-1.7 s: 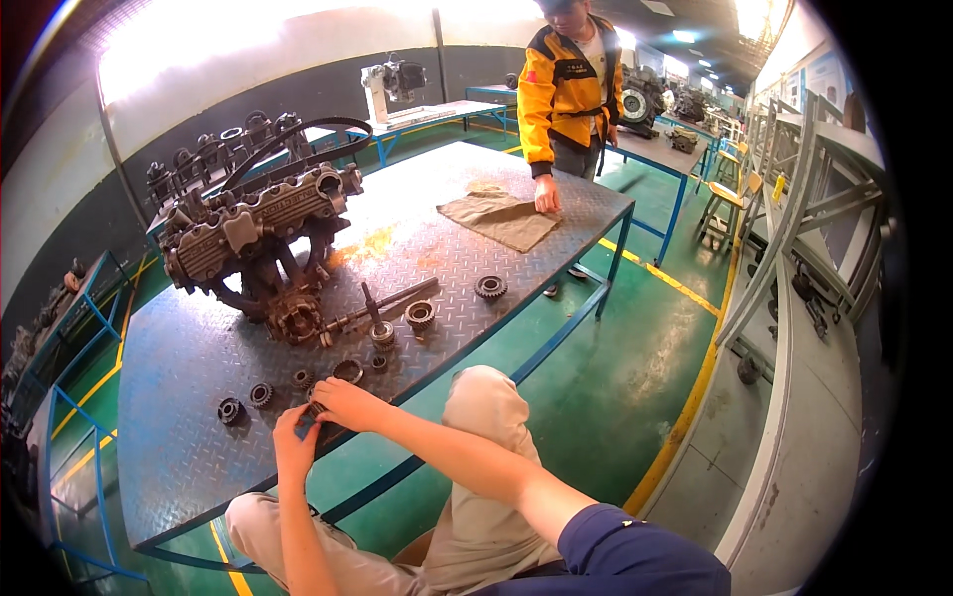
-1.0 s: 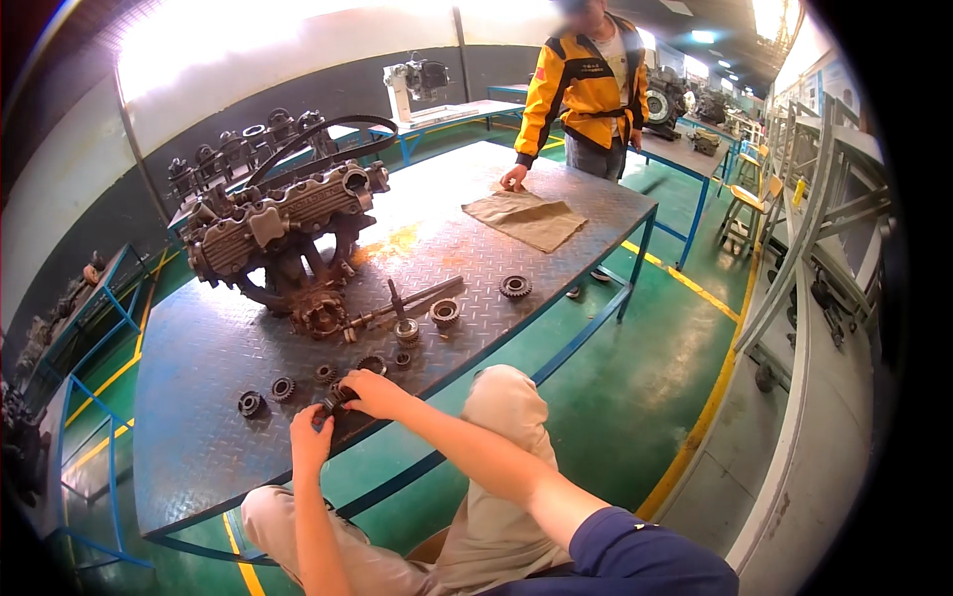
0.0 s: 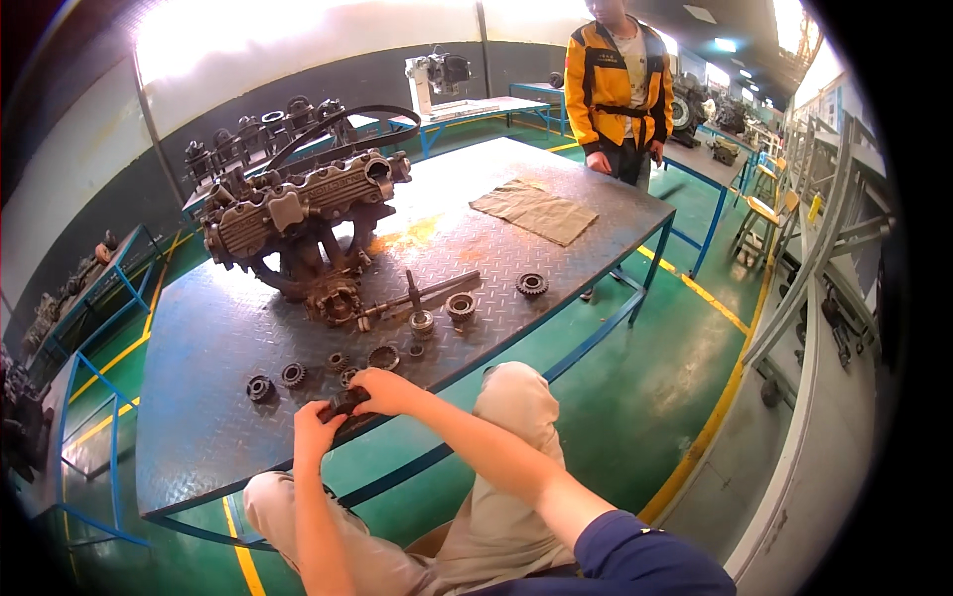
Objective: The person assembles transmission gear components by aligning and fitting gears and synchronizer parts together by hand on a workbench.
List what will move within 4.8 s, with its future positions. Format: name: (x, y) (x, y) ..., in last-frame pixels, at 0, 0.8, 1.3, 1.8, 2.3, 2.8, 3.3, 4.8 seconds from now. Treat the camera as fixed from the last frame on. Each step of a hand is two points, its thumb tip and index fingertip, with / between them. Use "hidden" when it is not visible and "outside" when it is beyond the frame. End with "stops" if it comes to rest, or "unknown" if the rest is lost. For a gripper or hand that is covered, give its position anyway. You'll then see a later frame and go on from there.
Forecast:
dark metal gear shaft assembly: (344, 404) (346, 398) (351, 396) (354, 397) (355, 393) (355, 390) (357, 394) (370, 381)
left hand: (345, 417)/(333, 407) (344, 413)/(334, 400) (355, 409)/(344, 390) (353, 413)/(340, 397) (356, 409)/(347, 391) (355, 403)/(342, 382) (352, 411)/(344, 399) (363, 396)/(353, 381)
right hand: (359, 412)/(357, 392) (364, 405)/(359, 384) (361, 402)/(358, 383) (368, 405)/(366, 382) (366, 402)/(359, 382) (366, 398)/(360, 381) (370, 404)/(366, 379) (383, 394)/(381, 373)

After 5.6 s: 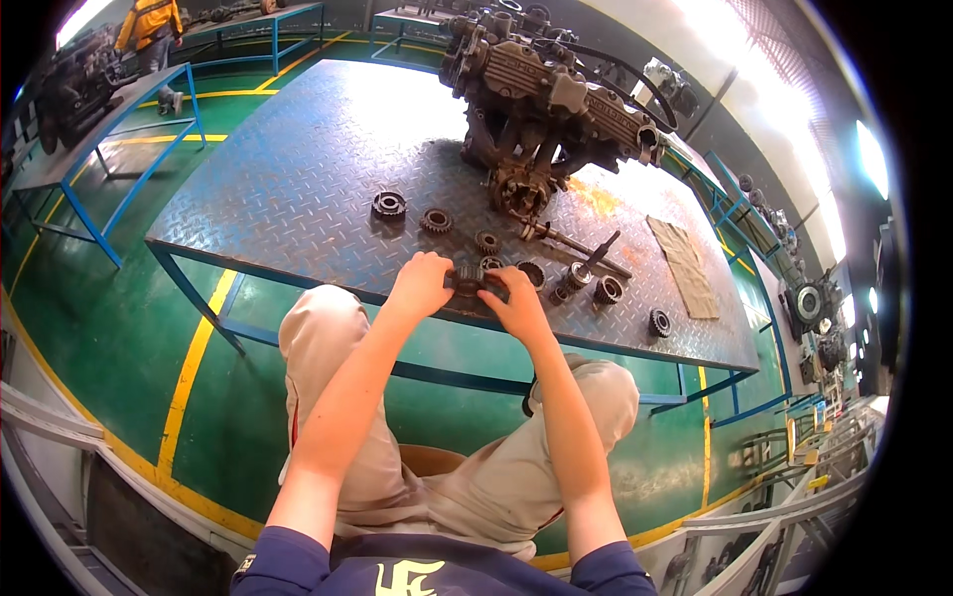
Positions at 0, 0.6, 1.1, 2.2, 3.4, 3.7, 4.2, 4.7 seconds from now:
dark metal gear shaft assembly: (469, 282) (489, 284) (483, 279) stops
left hand: (449, 290)/(449, 273) (475, 290)/(482, 269) (468, 291)/(476, 265) (474, 280)/(476, 267) (475, 280)/(474, 264) (474, 280)/(475, 263) stops

